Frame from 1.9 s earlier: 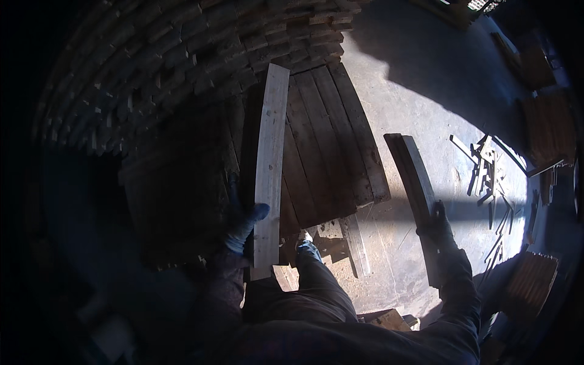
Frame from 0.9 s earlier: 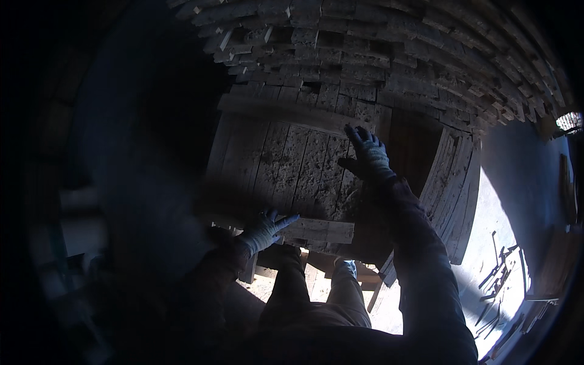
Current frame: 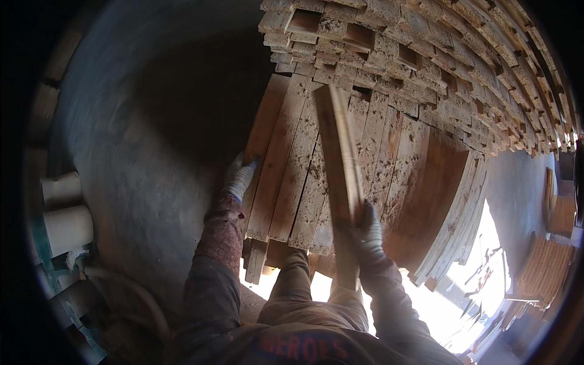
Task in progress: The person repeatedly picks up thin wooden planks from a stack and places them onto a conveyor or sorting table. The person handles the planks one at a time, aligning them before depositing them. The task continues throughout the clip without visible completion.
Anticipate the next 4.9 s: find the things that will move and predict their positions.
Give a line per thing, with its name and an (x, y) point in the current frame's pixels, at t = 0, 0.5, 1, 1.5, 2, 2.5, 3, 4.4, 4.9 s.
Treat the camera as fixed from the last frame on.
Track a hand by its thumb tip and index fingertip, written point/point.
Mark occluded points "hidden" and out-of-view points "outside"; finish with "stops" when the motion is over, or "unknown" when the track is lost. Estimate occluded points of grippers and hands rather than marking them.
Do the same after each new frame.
bundle of wooden planks: (454, 219) (454, 219) (454, 219) (454, 219) (454, 219) (454, 219) (439, 214) (440, 213) (431, 210)
few wooden planks: (342, 178) (405, 197) (404, 196) (402, 197) (430, 217) (469, 240) hidden hidden hidden
few wooden planks: (262, 151) (285, 158) (293, 158) (314, 168) (295, 180) (449, 200) hidden hidden hidden
left hand: (256, 158)/(238, 151) (277, 171)/(265, 159) (292, 186)/(287, 174) (307, 206)/(301, 189) (273, 208)/(277, 205) (438, 233)/(438, 193) (403, 199)/(380, 176) (406, 214)/(386, 190) (390, 203)/(378, 194)
right hand: (338, 220)/(355, 201) (388, 223)/(413, 216) (388, 223)/(412, 215) (386, 224)/(410, 215) (422, 242)/(429, 231) (460, 250)/(467, 248) (457, 244)/(466, 238) (466, 247)/(464, 248) (456, 247)/(455, 242)

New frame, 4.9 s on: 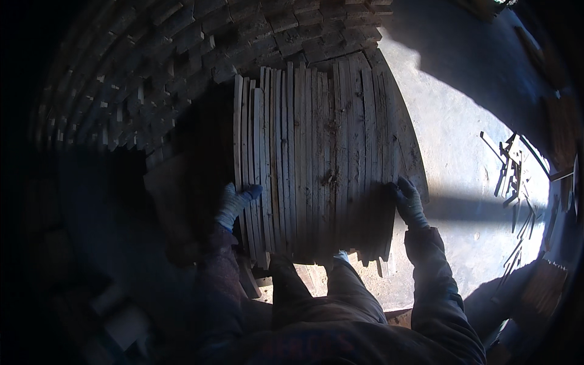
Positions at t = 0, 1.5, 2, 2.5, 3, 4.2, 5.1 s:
bundle of wooden planks: (315, 164) (333, 174) outside outside outside hidden hidden
narrow wooden strip: hidden hidden hidden hidden hidden outside (358, 6)
bundle of wooden planks: hidden hidden hidden hidden hidden outside (222, 43)
left hand: (252, 188)/(243, 184) (259, 148)/(269, 147) (370, 321)/(403, 327) outside outside (353, 12)/(369, 38) (207, 58)/(216, 50)
right hand: (389, 187)/(389, 180) (377, 235)/(396, 205) outside outside outside outside (362, 2)/(371, 1)

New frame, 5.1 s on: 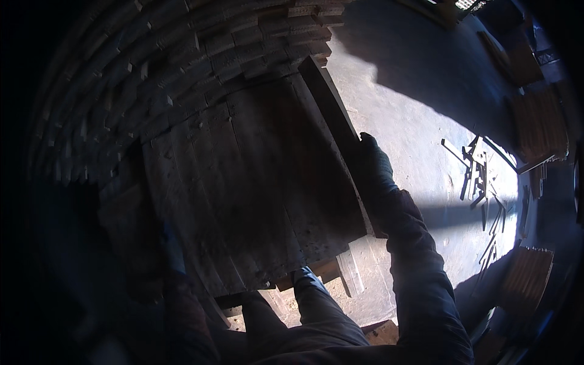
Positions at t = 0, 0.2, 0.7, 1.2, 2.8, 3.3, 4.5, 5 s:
narrow wooden strip: (342, 141) (452, 119) hidden hidden hidden hidden hidden hidden
bundle of wooden planks: (169, 219) (170, 220) (183, 217) (190, 217) (121, 260) (119, 258) (123, 251) (123, 251)
few wooden planks: hidden (351, 145) (360, 150) (345, 161) hidden hidden hidden hidden
left hand: (160, 235)/(163, 221) (166, 236)/(168, 221) (180, 229)/(181, 220) (190, 233)/(194, 229) (130, 272)/(107, 257) (125, 273)/(128, 271) (109, 264)/(106, 256) (250, 213)/(245, 206)
right hand: (355, 149)/(364, 137) (460, 150)/(468, 139) (364, 148)/(364, 151) (347, 167)/(345, 165) (142, 270)/(155, 236) (147, 266)/(154, 240) (473, 293)/(466, 277) (272, 214)/(281, 194)

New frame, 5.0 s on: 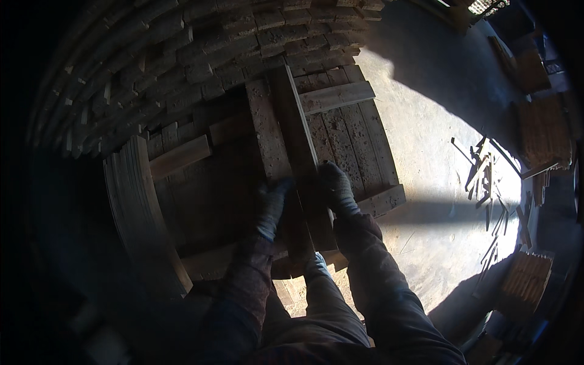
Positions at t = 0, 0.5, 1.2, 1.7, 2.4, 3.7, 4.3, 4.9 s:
bundle of wooden planks: (141, 219) (141, 219) (141, 219) (141, 219) (154, 217) (165, 197) (144, 218) (152, 216)
few wooden planks: (292, 164) (304, 159) (204, 198) (169, 185) hidden hidden hidden hidden
few wooden planks: (333, 98) (333, 98) (321, 111) (325, 156) (216, 193) hidden hidden hidden
left hand: (295, 176)/(286, 174) (296, 182)/(275, 171) (220, 231)/(192, 212) (188, 219)/(157, 206) (139, 238)/(137, 234) (198, 222)/(174, 202) (181, 227)/(159, 207) (142, 237)/(146, 237)
right hand: (313, 181)/(321, 165) (317, 214)/(325, 182) (334, 118)/(326, 92) (318, 193)/(320, 151) (175, 217)/(198, 190) (357, 157)/(356, 146) (207, 220)/(221, 178) (213, 213)/(228, 193)

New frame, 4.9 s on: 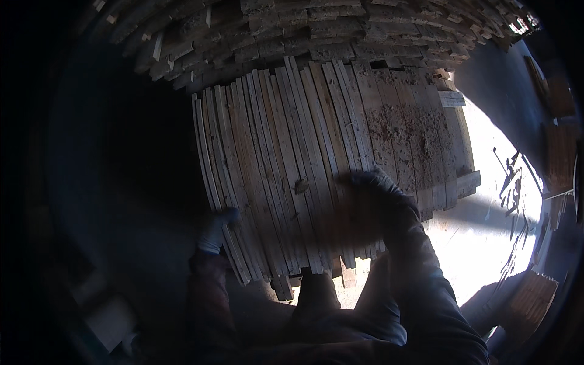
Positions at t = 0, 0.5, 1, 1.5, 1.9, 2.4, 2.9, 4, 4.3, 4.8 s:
bundle of wooden planks: (287, 173) (339, 223) outside outside outside outside outside hidden hidden hidden
long wooden plank: hidden hidden hidden hidden outside outside outside outside (438, 293) (285, 93)
pair of wooden planks: hidden hidden hidden hidden hidden hidden hidden (311, 208) (300, 208) (285, 190)
left hand: (231, 209)/(233, 210) (235, 240)/(236, 240) (439, 346)/(434, 343) outside outside outside (458, 361)/(459, 357) (332, 286)/(327, 277) (290, 249)/(284, 220) (269, 228)/(260, 194)
right hand: (353, 177)/(353, 161) (392, 240)/(392, 206) outside outside outside outside outside outside (436, 295)/(438, 284) (288, 103)/(288, 89)

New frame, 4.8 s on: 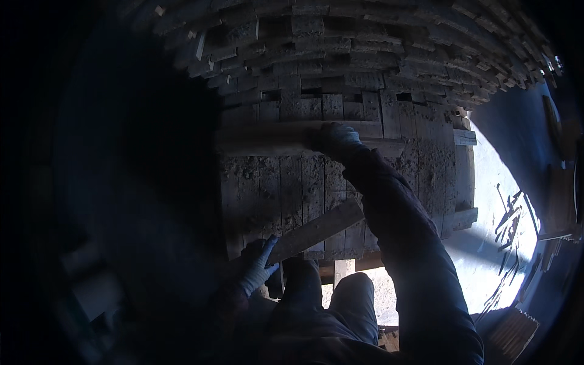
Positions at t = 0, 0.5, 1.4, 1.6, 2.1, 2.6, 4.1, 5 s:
long wooden plank: (310, 141) (297, 162) (473, 187) (475, 190) (477, 183) (477, 183) hidden hidden
pair of wooden planks: (297, 239) (254, 228) hidden hidden hidden hidden hidden hidden
bundle of wooden planks: hidden hidden (444, 181) (444, 181) (451, 185) (429, 180) (451, 190) (456, 187)
wooden plank: hidden hidden hidden hidden (210, 180) (235, 207) hidden hidden
wooden plank: hidden hidden hidden hidden hidden hidden (351, 193) (264, 195)
wooden plank: hidden hidden hidden hidden hidden hidden (399, 172) (378, 185)
left hand: (276, 266)/(272, 237) (264, 242)/(250, 231) (424, 241)/(418, 228) (329, 222)/(325, 209) (209, 187)/(206, 181) (220, 206)/(222, 203) (437, 201)/(430, 201) (243, 207)/(252, 197)
right hand: (311, 151)/(313, 134) (327, 179)/(327, 163) (465, 209)/(480, 193) (467, 206)/(488, 190) (455, 188)/(451, 184) (437, 191)/(432, 183) (467, 193)/(465, 194) (380, 199)/(379, 191)

